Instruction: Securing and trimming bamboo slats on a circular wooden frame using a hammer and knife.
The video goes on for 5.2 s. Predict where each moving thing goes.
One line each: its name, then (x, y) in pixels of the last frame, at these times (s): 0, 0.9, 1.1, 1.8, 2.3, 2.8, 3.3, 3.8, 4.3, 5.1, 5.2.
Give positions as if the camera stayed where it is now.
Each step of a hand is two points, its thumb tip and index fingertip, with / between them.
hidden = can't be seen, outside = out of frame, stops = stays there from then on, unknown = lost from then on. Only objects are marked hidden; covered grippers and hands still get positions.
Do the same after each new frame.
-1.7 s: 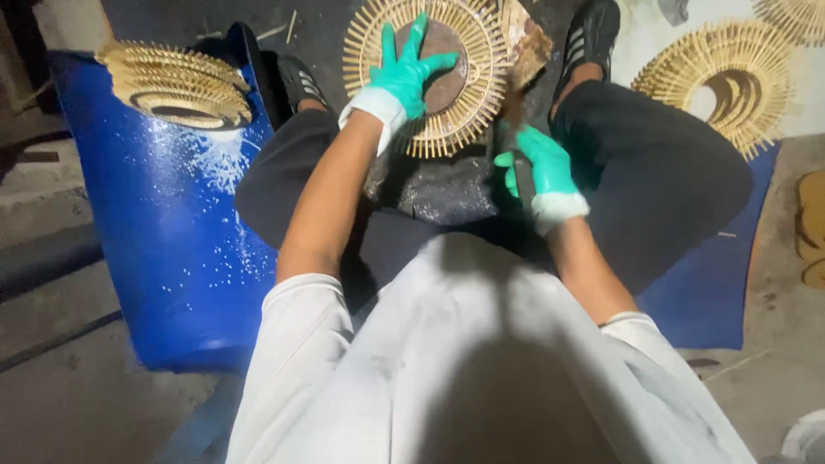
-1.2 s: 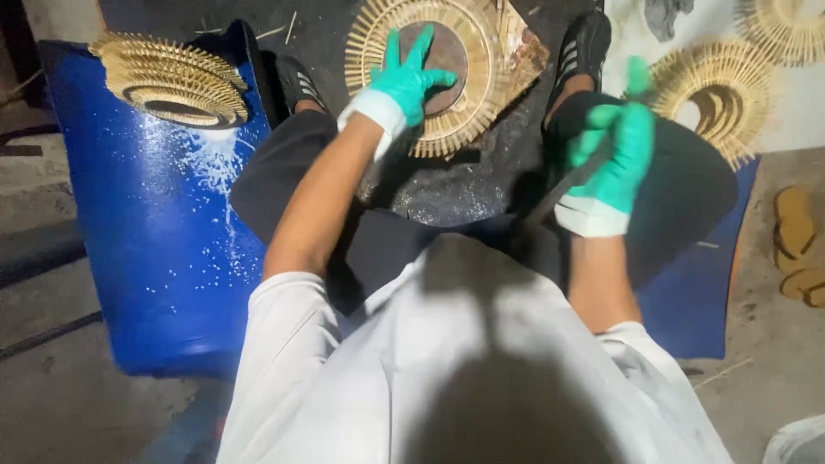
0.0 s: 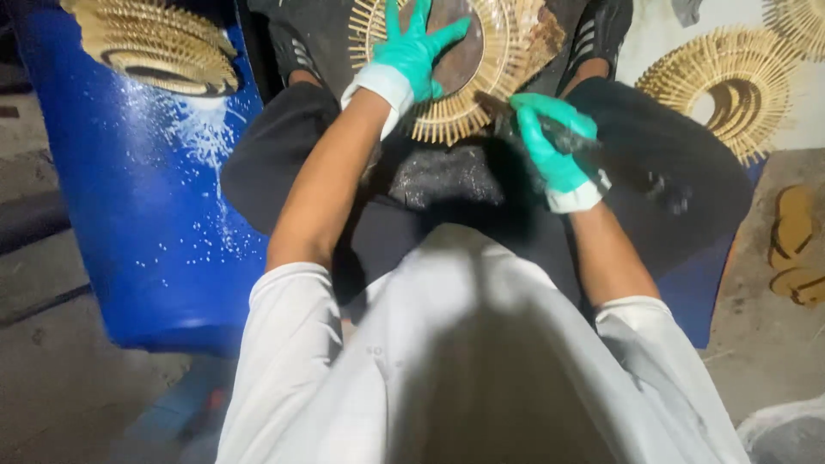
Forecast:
round bamboo sunburst frame with brown center: (436, 52) (436, 49) (437, 43) (440, 33) (441, 34) (436, 37) (430, 41) (434, 35) (434, 44) stops
long dark metal knife: (574, 144) (561, 156) (566, 152) (574, 140) (600, 122) (545, 143) (541, 152) (531, 150) (538, 147) (537, 151) (582, 143)
left hand: (434, 90)/(464, 24) (451, 86)/(473, 23) (449, 84)/(472, 17) (442, 94)/(464, 26) (443, 88)/(457, 15) (449, 87)/outside (450, 82)/outside (447, 83)/(437, 5) (444, 85)/(441, 5) (444, 85)/(432, 7) (435, 96)/(439, 20)
right hand: (524, 112)/(521, 98) (514, 119)/(515, 100) (523, 112)/(522, 96) (525, 108)/(527, 93) (631, 82)/(587, 85) (554, 108)/(553, 89) (540, 126)/(529, 115) (544, 123)/(535, 110) (541, 120)/(529, 108) (544, 128)/(533, 118) (596, 112)/(588, 98)

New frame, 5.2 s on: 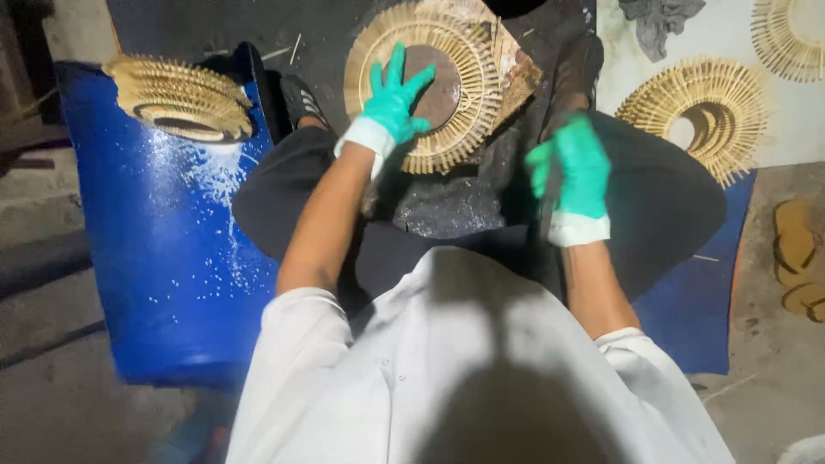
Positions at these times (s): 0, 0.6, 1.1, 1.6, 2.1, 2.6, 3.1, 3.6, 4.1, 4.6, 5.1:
round bamboo sunburst frame with brown center: (423, 86) (421, 87) (425, 89) (426, 87) (423, 88) (427, 86) (426, 88) (425, 90) (425, 94) (437, 105) (421, 95)
long dark metal knife: (557, 161) (560, 160) (559, 167) (555, 160) (553, 164) (556, 162) (561, 161) (556, 166) (534, 166) (581, 141) (540, 161)
left hand: (427, 132)/(426, 68) (441, 116)/(418, 44) (436, 117)/(437, 54) (433, 122)/(439, 58) (442, 114)/(436, 47) (438, 129)/(450, 75) (438, 131)/(441, 71) (439, 125)/(425, 60) (436, 127)/(431, 60) (355, 114)/(364, 123) (440, 124)/(395, 75)
right hand: (565, 132)/(559, 122) (505, 138)/(501, 128) (503, 141)/(500, 126) (507, 136)/(505, 124) (503, 140)/(503, 125) (511, 136)/(512, 123) (512, 135)/(513, 126) (552, 130)/(557, 104) (533, 146)/(528, 132) (589, 115)/(575, 113) (538, 144)/(537, 122)

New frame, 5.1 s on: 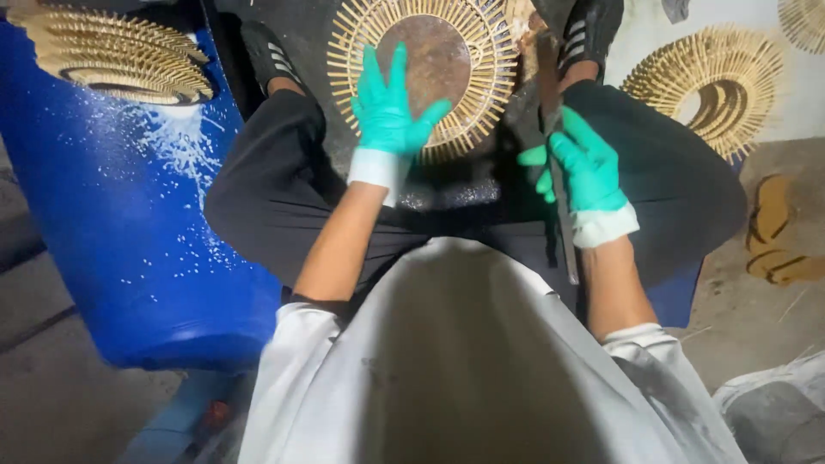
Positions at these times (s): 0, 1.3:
long dark metal knife: (557, 157) (529, 98)
left hand: (444, 102)/(393, 40) (446, 119)/(415, 44)
right hand: (557, 140)/(556, 111) (507, 96)/(524, 95)

